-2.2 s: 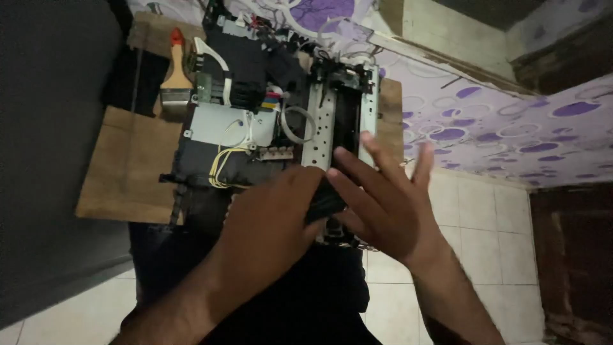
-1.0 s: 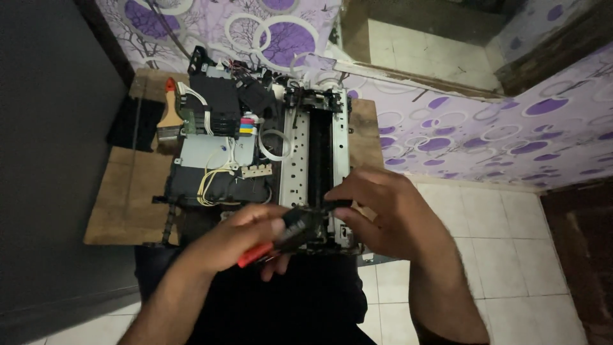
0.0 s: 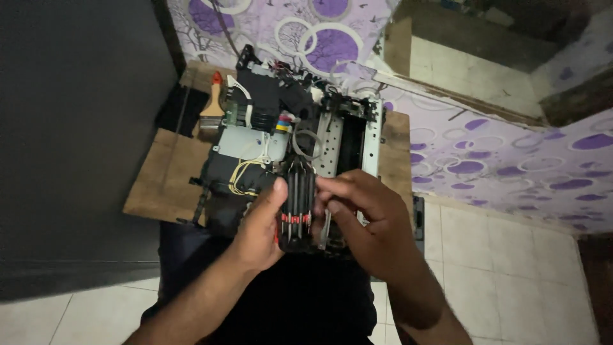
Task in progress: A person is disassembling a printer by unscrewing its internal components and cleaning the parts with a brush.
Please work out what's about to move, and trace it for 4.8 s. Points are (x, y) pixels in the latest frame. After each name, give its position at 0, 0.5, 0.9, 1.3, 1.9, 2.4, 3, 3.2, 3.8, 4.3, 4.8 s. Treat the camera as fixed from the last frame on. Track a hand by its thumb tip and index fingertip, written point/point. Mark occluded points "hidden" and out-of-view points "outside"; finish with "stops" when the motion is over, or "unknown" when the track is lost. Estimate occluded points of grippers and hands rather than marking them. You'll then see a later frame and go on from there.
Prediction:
black and red multi-bit screwdriver: (297, 205) (285, 206) (288, 209) (291, 216) (276, 237) (280, 253) (295, 222) (304, 229) (329, 276) (324, 276) (418, 199)
left hand: (278, 180)/(322, 186) (263, 173)/(313, 189) (272, 180)/(314, 195) (284, 193)/(316, 199) (299, 259)/(299, 223) (302, 271)/(299, 241) (303, 252)/(320, 208) (301, 259)/(302, 227) (327, 310)/(350, 275) (293, 293)/(326, 261) (324, 251)/(325, 205)
right hand: (333, 210)/(315, 185) (314, 220)/(296, 206) (307, 231)/(295, 214) (320, 235)/(298, 219) (302, 256)/(297, 250) (303, 268)/(303, 252) (371, 209)/(369, 208) (365, 204)/(364, 194) (341, 272)/(348, 214) (341, 302)/(325, 247) (410, 241)/(417, 189)

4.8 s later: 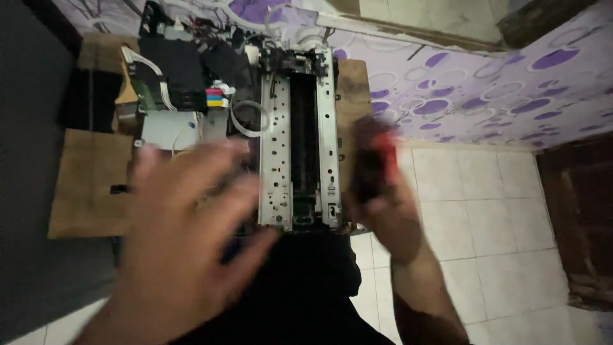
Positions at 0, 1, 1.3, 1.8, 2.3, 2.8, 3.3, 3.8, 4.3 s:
black and red multi-bit screwdriver: (374, 161) (371, 234) (373, 232) (373, 222) (372, 226) (456, 218) (479, 187) (463, 170) (441, 165)
wooden paintbrush with red tip: (126, 93) (126, 93) (126, 93) (126, 93) (126, 93) (126, 93) (126, 93) (126, 93) (107, 85)
left hand: (271, 244)/(259, 193) (145, 258)/(134, 271) (148, 257)/(146, 256) (148, 253)/(136, 275) (148, 254)/(152, 249) (143, 251)/(148, 240) (95, 228)/(103, 202) (134, 130)/(119, 140) (85, 119)/(82, 121)
right hand: (372, 208)/(372, 150) (348, 245)/(369, 231) (348, 246)/(371, 225) (352, 238)/(371, 222) (344, 240)/(362, 227) (440, 231)/(432, 211) (456, 208)/(450, 164) (438, 191)/(432, 153) (425, 185)/(420, 151)

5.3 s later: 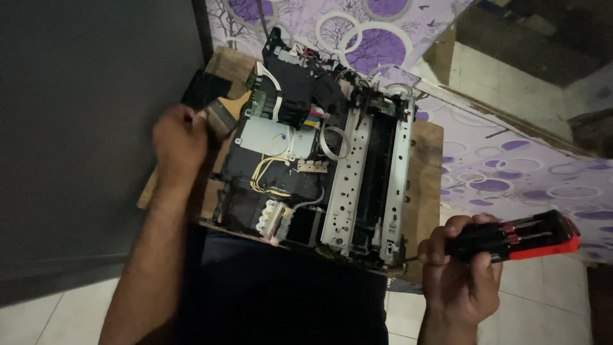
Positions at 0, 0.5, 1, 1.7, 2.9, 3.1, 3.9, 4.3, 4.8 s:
black and red multi-bit screwdriver: (512, 239) (503, 240) (499, 238) (494, 241) (400, 217) (404, 217) (405, 239) (410, 234) (411, 230)
wooden paintbrush with red tip: (233, 106) (212, 85) (221, 88) (236, 107) stops
left hand: (199, 116)/(201, 122) (185, 106)/(191, 117) (197, 116)/(181, 109) (206, 139)/(206, 124) (350, 238)/(358, 232) (345, 237)/(356, 231) (346, 242)/(353, 233) (333, 215)/(349, 203) (328, 215)/(344, 205)
right hand: (482, 255)/(481, 217) (476, 256)/(472, 219) (474, 254)/(470, 217) (441, 253)/(481, 216) (364, 234)/(401, 174) (369, 227)/(397, 177) (394, 246)/(399, 205) (398, 242)/(393, 212) (397, 236)/(389, 214)

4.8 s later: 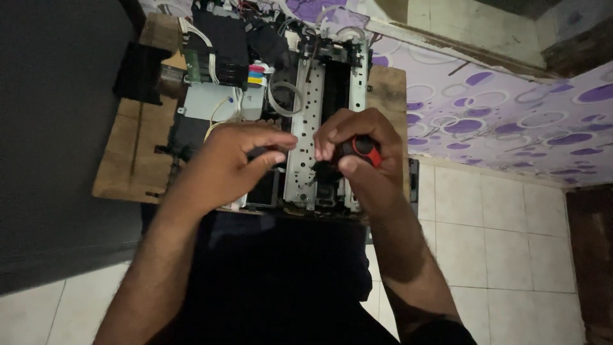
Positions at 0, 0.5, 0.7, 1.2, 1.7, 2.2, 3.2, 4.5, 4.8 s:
black and red multi-bit screwdriver: (355, 152) (351, 152) (347, 149) (321, 151) (347, 161) (351, 158) (351, 152) stops
left hand: (281, 158)/(296, 144) (314, 182)/(309, 184) (310, 184)/(320, 172) (305, 187)/(319, 174) (326, 189)/(330, 174) (317, 187)/(310, 188) (321, 188)/(318, 176) (316, 191)/(330, 171) (305, 190)/(314, 183)
right hand: (340, 159)/(333, 141) (356, 170)/(335, 111) (316, 178)/(347, 106) (312, 179)/(294, 139) (338, 161)/(343, 145) (338, 190)/(325, 151) (318, 161)/(359, 102) (310, 179)/(360, 100) (313, 182)/(368, 93)

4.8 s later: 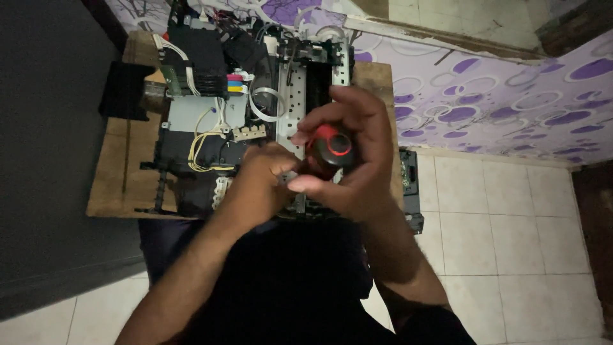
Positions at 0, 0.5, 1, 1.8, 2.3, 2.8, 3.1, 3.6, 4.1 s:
black and red multi-bit screwdriver: (328, 150) (330, 152) (342, 152) (393, 172) (401, 182) (400, 184) (397, 186) (372, 195) (402, 201)
left hand: (293, 191)/(301, 184) (307, 181)/(306, 179) (293, 179)/(295, 179) (297, 177)/(292, 176) (155, 149)/(164, 141) (160, 146)/(167, 136) (181, 153)/(180, 131) (289, 227)/(274, 160) (302, 231)/(296, 182)
right hand: (292, 185)/(337, 90) (292, 174)/(326, 103) (314, 158)/(328, 116) (385, 166)/(422, 130) (404, 185)/(442, 144) (409, 185)/(444, 146) (404, 190)/(441, 144) (354, 198)/(384, 156) (400, 215)/(438, 166)

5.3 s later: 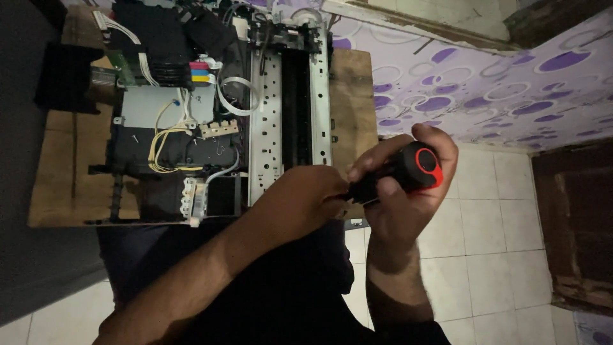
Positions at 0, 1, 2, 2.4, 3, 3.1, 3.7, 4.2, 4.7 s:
black and red multi-bit screwdriver: (402, 172) (295, 159) (294, 190) (136, 141) outside outside (321, 152) (374, 179) (370, 173)
small metal bracket: hidden (334, 192) (337, 180) (339, 174) (193, 146) stops
left hand: (340, 208)/(341, 203) (275, 230)/(297, 188) (267, 257)/(291, 219) (158, 248)/(161, 185) outside outside (292, 220)/(301, 174) (325, 209)/(323, 204) (332, 205)/(327, 207)
right hand: (387, 180)/(418, 130) (344, 197)/(336, 184) (348, 199)/(349, 198) (341, 177)/(346, 182) (205, 143)/(203, 138) (204, 143)/(206, 138) (310, 250)/(328, 150) (357, 201)/(418, 126) (357, 186)/(388, 140)

